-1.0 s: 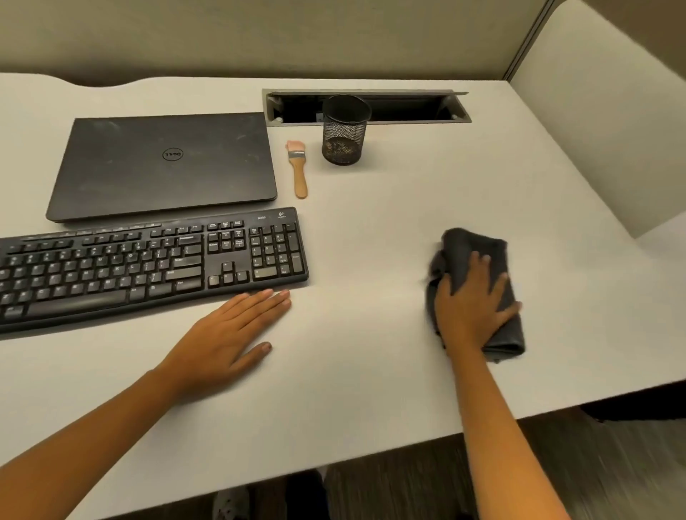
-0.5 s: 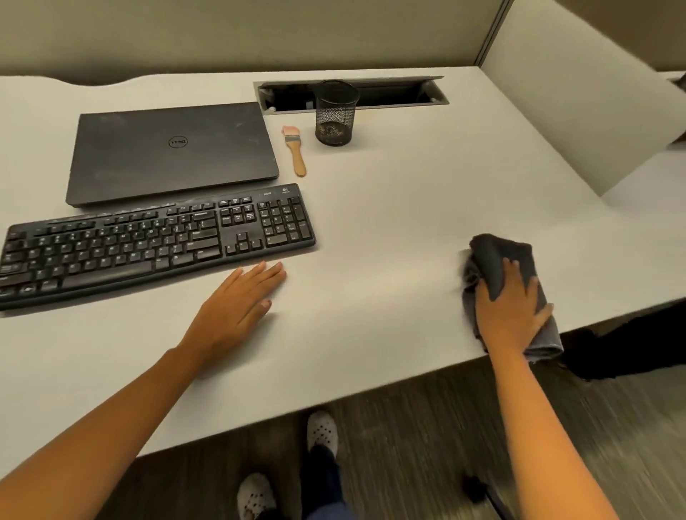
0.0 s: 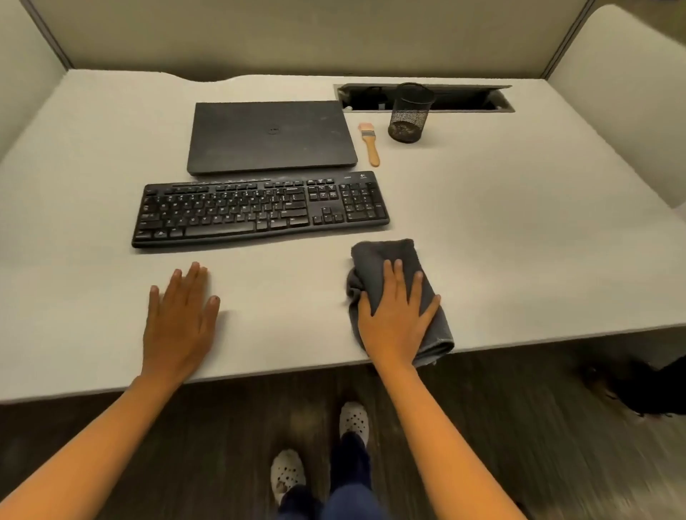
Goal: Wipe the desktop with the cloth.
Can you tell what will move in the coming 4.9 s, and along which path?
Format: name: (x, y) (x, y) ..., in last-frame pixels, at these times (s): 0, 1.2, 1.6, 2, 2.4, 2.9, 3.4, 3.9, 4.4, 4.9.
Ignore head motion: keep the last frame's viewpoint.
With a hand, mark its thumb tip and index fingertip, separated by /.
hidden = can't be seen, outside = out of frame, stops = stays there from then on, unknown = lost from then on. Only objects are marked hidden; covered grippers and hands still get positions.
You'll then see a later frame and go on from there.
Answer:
dark gray cloth: (398, 300) (302, 301) (147, 322) (32, 251) (113, 126) (19, 154) outside (133, 336) (365, 285) (451, 222)
left hand: (212, 300)/(199, 270) (26, 333)/outside (33, 327)/(4, 308) (19, 326)/outside (30, 327)/outside (34, 327)/outside outside (75, 294)/(58, 269) (245, 256)/(240, 229) (315, 260)/(311, 240)
right hand: (362, 294)/(391, 262) (313, 300)/(318, 261) (166, 344)/(160, 297) (37, 277)/(31, 241) (128, 138)/(135, 118) (24, 177)/(13, 155) outside (210, 332)/(166, 362) (394, 310)/(349, 284) (437, 230)/(445, 201)

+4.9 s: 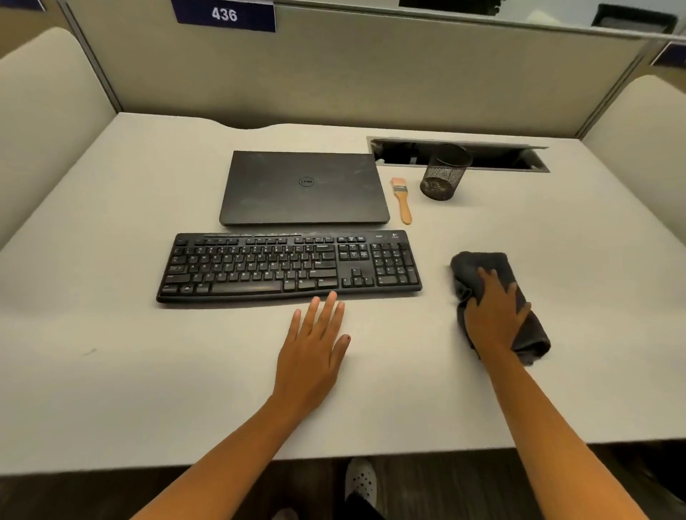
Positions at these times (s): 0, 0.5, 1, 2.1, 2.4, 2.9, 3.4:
dark gray cloth: (497, 306) (479, 271) (501, 258) (482, 257) stops
small wooden brush with pink bristles: (402, 201) (402, 201) (402, 201) (402, 201) (402, 197) (409, 188) (477, 119)
left hand: (346, 332)/(342, 305) (362, 327)/(361, 301) stops
right hand: (473, 300)/(483, 269) (440, 263)/(466, 245) (455, 271)/(470, 235) (429, 209)/(435, 201) (403, 197)/(415, 192) (405, 198)/(413, 196) (474, 118)/(476, 120)

